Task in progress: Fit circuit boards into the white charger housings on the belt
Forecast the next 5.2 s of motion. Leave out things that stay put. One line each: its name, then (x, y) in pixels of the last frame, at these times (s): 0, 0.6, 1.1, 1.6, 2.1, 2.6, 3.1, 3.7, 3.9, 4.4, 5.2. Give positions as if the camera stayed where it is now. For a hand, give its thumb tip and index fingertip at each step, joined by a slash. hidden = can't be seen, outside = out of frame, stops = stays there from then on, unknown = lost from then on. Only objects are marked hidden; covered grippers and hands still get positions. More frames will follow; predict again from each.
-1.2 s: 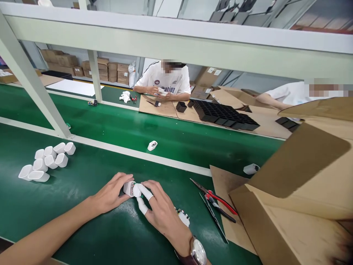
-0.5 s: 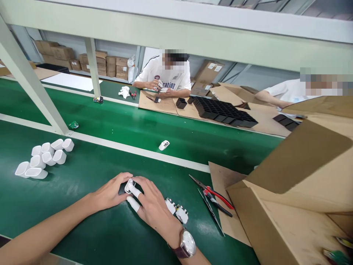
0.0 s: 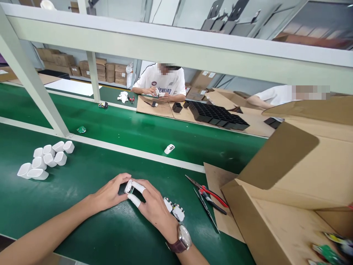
white charger housing: (129, 186) (126, 193) (126, 196) (121, 185) (114, 184) (114, 184) (125, 187) (125, 188) (126, 190) (129, 189) (138, 188)
circuit board with white pad: (130, 187) (132, 193) (134, 194) (136, 196) (133, 196) (134, 189) (133, 188) (131, 189) (131, 190) (130, 192) (132, 189)
circuit board with white pad: (81, 130) (81, 130) (81, 130) (81, 130) (113, 137) (103, 161) stops
left hand: (128, 195)/(130, 177) (127, 201)/(133, 190) (127, 203)/(135, 195) (123, 199)/(127, 182) (117, 139)/(118, 133) (106, 192)/(109, 165) (127, 194)/(130, 178) (128, 194)/(131, 182) (127, 196)/(132, 183) (126, 196)/(129, 185) (128, 190)/(129, 193)
right hand: (132, 195)/(130, 182) (136, 197)/(130, 187) (137, 198)/(136, 199) (143, 196)/(144, 197) (137, 204)/(134, 194) (141, 194)/(135, 185) (141, 194)/(136, 182) (139, 196)/(131, 186) (138, 198)/(131, 195) (133, 198)/(127, 190) (149, 185)/(145, 176)

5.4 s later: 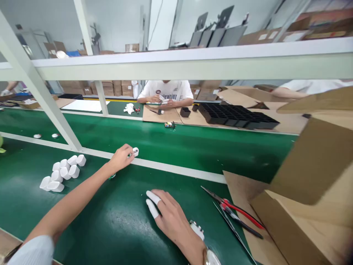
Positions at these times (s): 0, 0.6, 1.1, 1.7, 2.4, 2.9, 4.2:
white charger housing: (135, 152) (232, 171) stops
circuit board with white pad: (113, 176) (107, 175) (140, 195) (143, 192) (135, 199) (132, 201) (137, 203)
white charger housing: (81, 160) (78, 162) (115, 193) (127, 195) (125, 196) (128, 198) (133, 205)
left hand: (133, 156)/(134, 158) (84, 164)/(79, 164) (120, 199)/(116, 199) (129, 206)/(132, 184) (129, 204)/(133, 186) (132, 210)/(135, 190) (134, 206)/(136, 210)
right hand: (153, 201)/(147, 193) (116, 189)/(114, 177) (140, 198)/(140, 196) (149, 199)/(142, 190) (145, 208)/(135, 191) (137, 212)/(131, 201) (153, 197)/(149, 187)

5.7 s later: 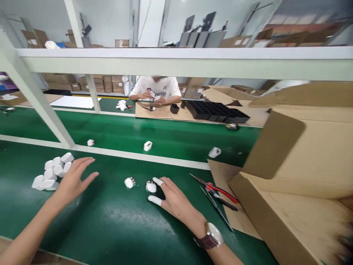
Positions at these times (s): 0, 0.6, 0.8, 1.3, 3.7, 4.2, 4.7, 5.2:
circuit board with white pad: (151, 187) (150, 187) (150, 187) (146, 194) hidden hidden hidden hidden
white charger housing: (68, 168) (99, 175) (136, 201) (133, 199) (144, 183) (131, 140) (160, 149) (160, 149)
white charger housing: (67, 158) (67, 158) (67, 158) (67, 158) (67, 158) (67, 158) (67, 158) (112, 170)
circuit board with white pad: (91, 142) (91, 142) (91, 142) (91, 142) (91, 142) (91, 142) (146, 163) (157, 177)
left hand: (97, 173)/(97, 159) (99, 181)/(99, 181) (136, 211)/(140, 196) (141, 212)/(138, 190) (130, 182)/(132, 177) (133, 146)/(130, 143) (96, 177)/(97, 165) (110, 173)/(108, 175)
right hand: (154, 195)/(153, 181) (160, 194)/(150, 189) (156, 193)/(150, 184) (152, 202)/(149, 190) (144, 200)/(144, 191) (162, 173)/(162, 164) (153, 166)/(146, 162) (156, 182)/(155, 177)

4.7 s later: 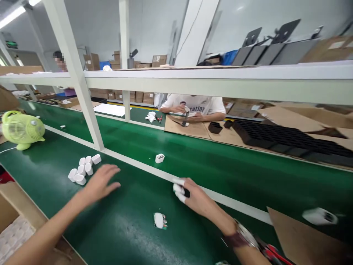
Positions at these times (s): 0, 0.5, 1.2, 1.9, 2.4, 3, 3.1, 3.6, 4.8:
circuit board with white pad: (160, 220) (160, 220) (162, 221) (157, 229) (157, 220) (149, 212) (147, 211) (149, 214) (157, 215)
white charger housing: (97, 158) (135, 182) (146, 206) (145, 205) (148, 210) (145, 212) (146, 212) (148, 215) (155, 214)
circuit board with white pad: (178, 188) (183, 205) (182, 209) stops
left hand: (118, 184)/(121, 172) (132, 184)/(129, 186) (147, 217)/(150, 199) (146, 218)/(149, 202) (147, 219)/(153, 200) (146, 219)/(155, 202) (146, 221)/(155, 203) (147, 226)/(155, 201) (150, 222)/(152, 221)
right hand: (180, 191)/(172, 184) (182, 212)/(182, 206) (164, 233)/(159, 223) (159, 241)/(153, 227) (164, 232)/(161, 216) (161, 230)/(156, 228) (159, 229)/(153, 219) (149, 229)/(147, 216) (184, 215)/(185, 199)

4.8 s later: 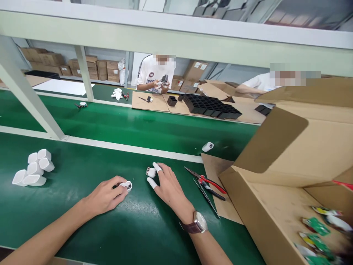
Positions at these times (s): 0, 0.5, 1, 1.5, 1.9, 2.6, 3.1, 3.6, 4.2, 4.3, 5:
white charger housing: (126, 186) (131, 130) (172, 135) stops
circuit board with white pad: (151, 172) (140, 186) (140, 186) (138, 185) (138, 185) (138, 182) (141, 186) (138, 188) stops
white charger housing: (34, 180) (34, 180) (34, 180) (69, 178) (85, 185) (129, 176) (129, 181) (132, 186) (131, 186) (131, 187) (133, 190)
white charger housing: (46, 165) (46, 165) (46, 165) (73, 164) (96, 167) stops
white charger housing: (44, 155) (44, 155) (44, 155) (63, 160) (86, 163) stops
white charger housing: (34, 169) (34, 169) (34, 169) (64, 172) (85, 174) stops
white charger housing: (33, 158) (33, 158) (33, 158) (54, 173) (73, 174) stops
white charger housing: (19, 177) (19, 177) (19, 177) (54, 185) (67, 186) stops
left hand: (125, 193)/(127, 191) (125, 139)/(125, 141) (34, 138)/(48, 139) (52, 137)/(76, 146) (72, 175)/(70, 168) (134, 179)/(130, 183) (127, 190)/(134, 172) (134, 191)/(138, 178) (134, 192)/(139, 178) (135, 193)/(139, 178) (135, 194)/(141, 183)
right hand: (152, 176)/(151, 164) (149, 189)/(141, 183) (150, 194)/(140, 185) (143, 188)/(138, 182) (142, 192)/(139, 183) (141, 192)/(138, 181) (147, 189)/(141, 179) (145, 195)/(141, 181) (147, 194)/(139, 183) (147, 195)/(139, 184) (142, 197)/(137, 187)

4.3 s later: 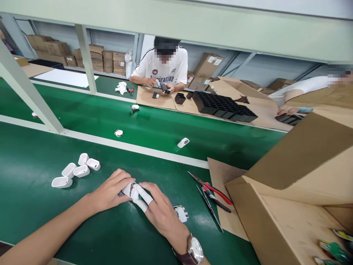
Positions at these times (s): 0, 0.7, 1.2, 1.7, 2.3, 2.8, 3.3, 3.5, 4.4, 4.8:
circuit board with white pad: (134, 191) (134, 192) (135, 191) (134, 191) (126, 186) (126, 186) (124, 186) (125, 186) (124, 183) hidden
white charger housing: (128, 189) (130, 193) (129, 193) (130, 195) (120, 190) (118, 187) (116, 191) (117, 191) (134, 201) (147, 145)
circuit board with white pad: (119, 132) (119, 132) (119, 132) (119, 132) (155, 142) (149, 157) (141, 177) (141, 177) (143, 179) (146, 183)
left hand: (131, 195)/(138, 181) (132, 197)/(139, 185) (134, 201)/(137, 185) (133, 198)/(138, 185) (124, 196)/(123, 185) (123, 190)/(122, 179) (122, 190)/(119, 179) (123, 191)/(120, 180) (123, 188)/(121, 190) (129, 143)/(127, 145)
right hand: (145, 199)/(136, 188) (139, 201)/(134, 191) (140, 200)/(136, 192) (135, 204)/(130, 194) (151, 144)/(151, 138) (130, 194)/(124, 184) (126, 193)/(119, 184) (129, 191)/(122, 184) (151, 183)/(147, 171) (148, 190)/(147, 184)

